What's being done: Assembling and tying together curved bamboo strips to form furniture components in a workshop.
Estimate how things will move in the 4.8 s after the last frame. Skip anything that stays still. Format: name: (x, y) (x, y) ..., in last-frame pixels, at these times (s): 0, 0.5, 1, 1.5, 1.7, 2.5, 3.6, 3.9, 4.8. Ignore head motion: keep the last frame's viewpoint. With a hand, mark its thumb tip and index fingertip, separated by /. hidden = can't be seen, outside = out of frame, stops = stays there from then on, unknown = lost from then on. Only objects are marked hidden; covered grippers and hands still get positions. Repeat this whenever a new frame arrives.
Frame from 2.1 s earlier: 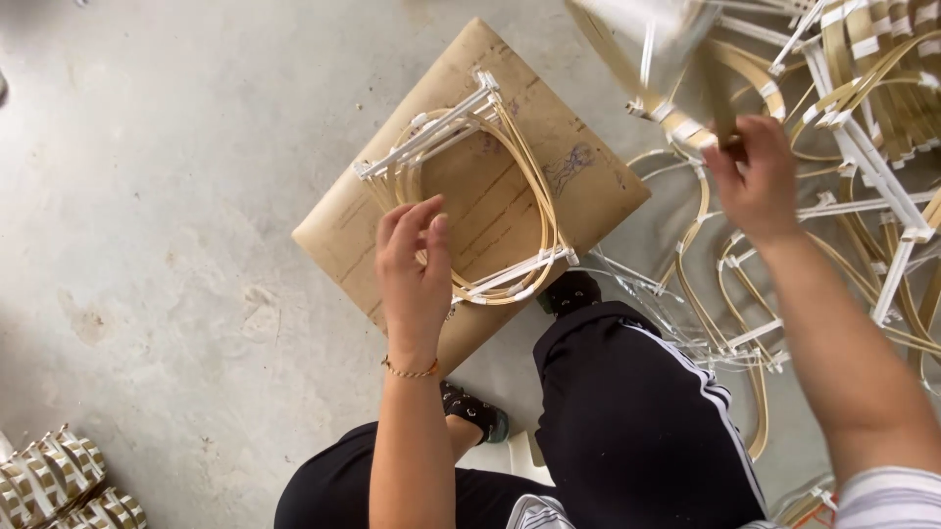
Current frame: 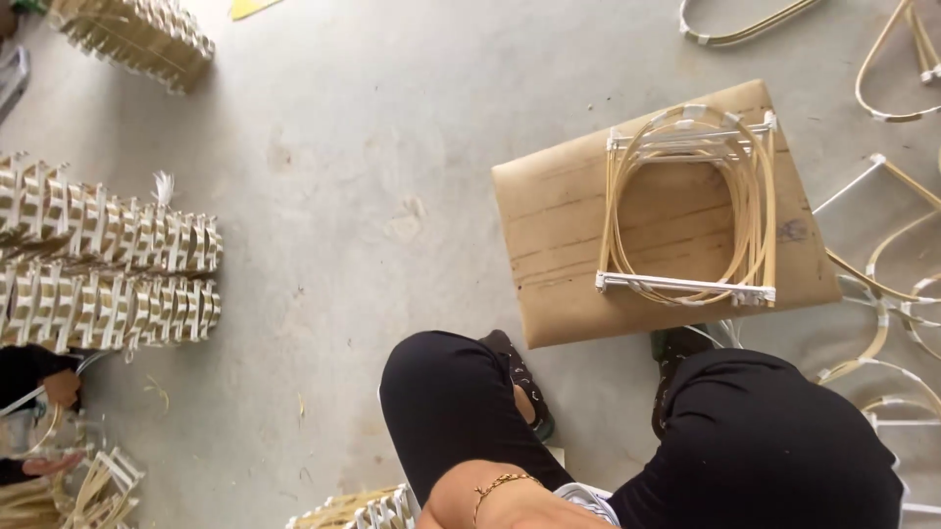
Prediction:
U-shaped bamboo frame with white crossbar: hidden (686, 222) (679, 173) (713, 163) (713, 163) (713, 163) hidden hidden hidden
U-shaped bamboo frame with white crossbar: hidden hidden hidden hidden hidden (938, 273) (664, 192) (654, 207) (654, 207)
left hand: outside/(635, 456) (615, 226)/(607, 172) (597, 181)/(587, 142) (596, 178)/(574, 138) (572, 182)/(565, 163) (753, 236)/(755, 160) (581, 227)/(565, 183) (580, 219)/(554, 172) (579, 244)/(573, 225)

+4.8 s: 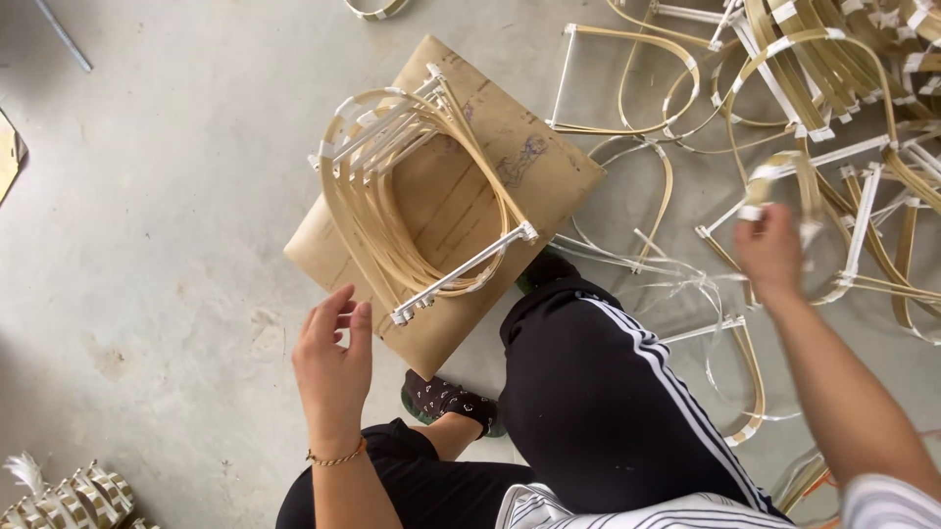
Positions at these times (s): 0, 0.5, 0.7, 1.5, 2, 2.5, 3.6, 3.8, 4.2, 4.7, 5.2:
stack of curved bamboo frames: (429, 198) (429, 198) (429, 198) (429, 198) (429, 198) (429, 198) (438, 235) (428, 234) (426, 340) stops
U-shaped bamboo frame with white crossbar: (791, 198) (470, 181) (427, 182) (420, 180) (370, 176) (375, 180) hidden hidden hidden hidden hidden
white tying strip: hidden hidden hidden hidden hidden (588, 248) (496, 149) (457, 133) (513, 215) (544, 239) (510, 306)
left hand: (364, 304)/(351, 287) (358, 264)/(347, 224) (324, 276)/(308, 241) (353, 258)/(313, 227) (345, 253)/(321, 233) (316, 360)/(296, 347) (520, 208)/(527, 216) (521, 218)/(528, 225) (502, 228)/(503, 232) (457, 298)/(451, 298) (502, 326)/(494, 317)
right hand: (744, 218)/(753, 212) (564, 312)/(516, 326) (510, 266)/(513, 157) (483, 194)/(472, 135) (466, 199)/(475, 128) (640, 261)/(634, 255) (520, 191)/(523, 193) (521, 204)/(521, 207) (525, 219)/(526, 220) (621, 213)/(629, 219) (526, 294)/(512, 277)

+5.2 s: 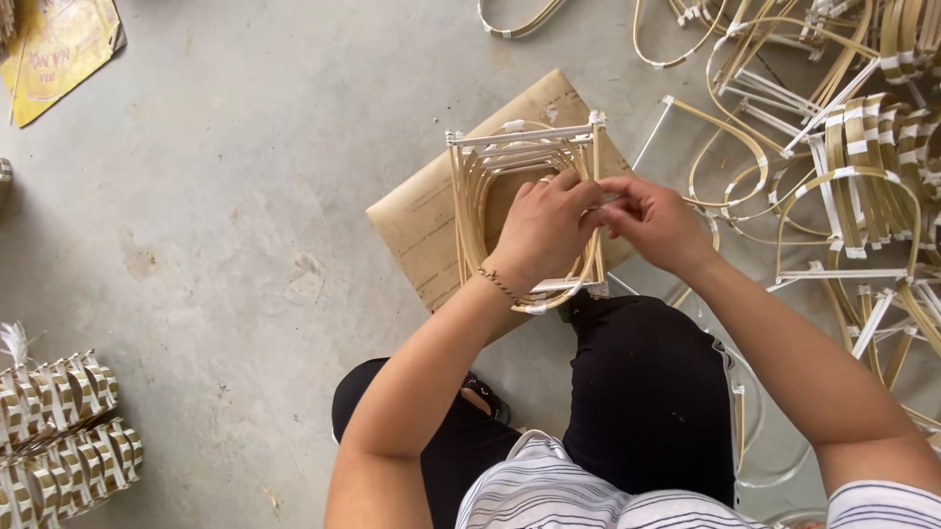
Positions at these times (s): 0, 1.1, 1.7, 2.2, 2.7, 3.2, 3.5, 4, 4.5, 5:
white tying strip: (600, 209) (597, 217) (616, 233) (631, 191) (639, 233) (614, 219) (612, 209) stops
left hand: (598, 212)/(592, 205) (541, 199)/(545, 201) (583, 196)/(593, 208) (623, 204)/(622, 196) (616, 221)/(633, 193) (600, 221)/(601, 211) (599, 207)/(602, 194) (604, 212)/(600, 207) (579, 190)/(572, 176) (421, 186)/(429, 187)
right hand: (610, 209)/(602, 195) (645, 226)/(644, 225) (665, 186)/(668, 214) (647, 187)/(638, 180) (617, 212)/(604, 201) (613, 228)/(607, 221) (612, 214)/(616, 200) (618, 210)/(617, 200) (738, 245)/(745, 221) (708, 305)/(713, 293)

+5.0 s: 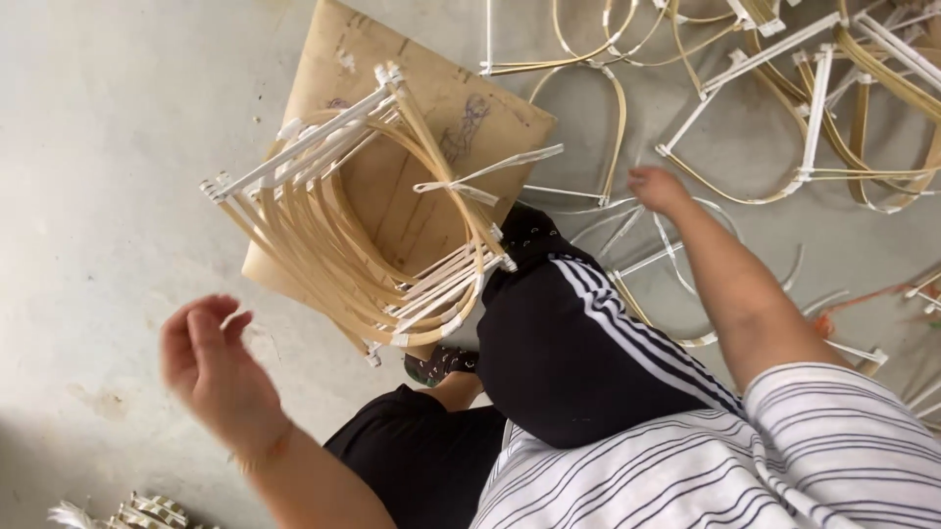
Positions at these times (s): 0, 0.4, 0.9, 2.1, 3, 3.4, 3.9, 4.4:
stack of curved bamboo frames: (370, 217) (370, 217) (453, 188) (328, 320) (316, 372) stops
white tying strip: (617, 201) hidden hidden (388, 303) (342, 302) (344, 291) (334, 306) (304, 358)
left hand: (206, 309)/(219, 301) (359, 256)/(375, 256) (378, 229)/(399, 229) (367, 326)/(364, 318) (326, 318)/(335, 288) (329, 294)/(363, 285) (312, 315)/(316, 308) (254, 381)/(272, 370)
right hand: (629, 177)/(629, 161) (463, 141)/(454, 117) (367, 228)/(373, 203) (392, 294)/(401, 284) (358, 301)/(365, 305) (343, 301)/(339, 291) (350, 303)/(350, 291) (304, 308)/(312, 323)

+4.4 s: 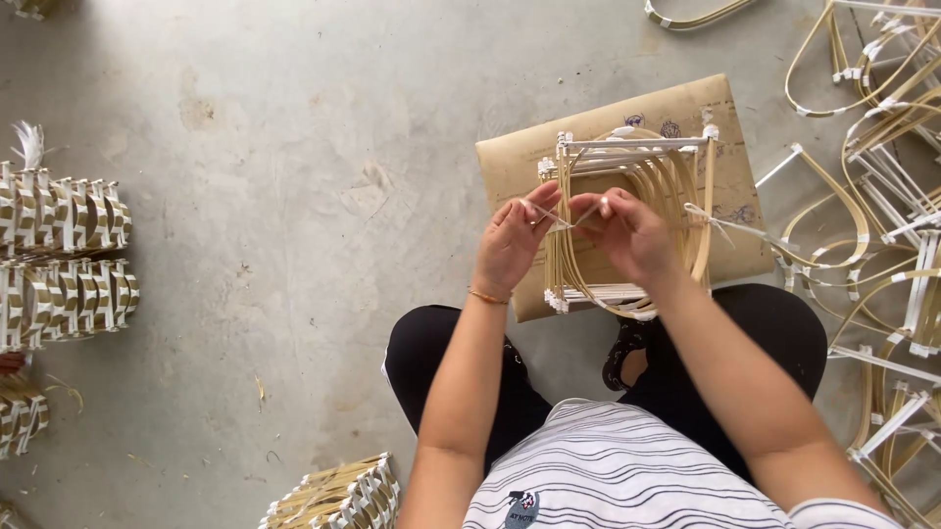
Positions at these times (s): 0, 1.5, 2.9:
stack of curved bamboo frames: (628, 223) (628, 223) (597, 200)
white tying strip: (563, 223) (563, 217) (556, 200)
left hand: (520, 200)/(538, 207) (555, 200)/(567, 185) (534, 201)/(531, 199)
right hand: (607, 199)/(600, 211) (566, 226)/(564, 218) (581, 202)/(583, 199)

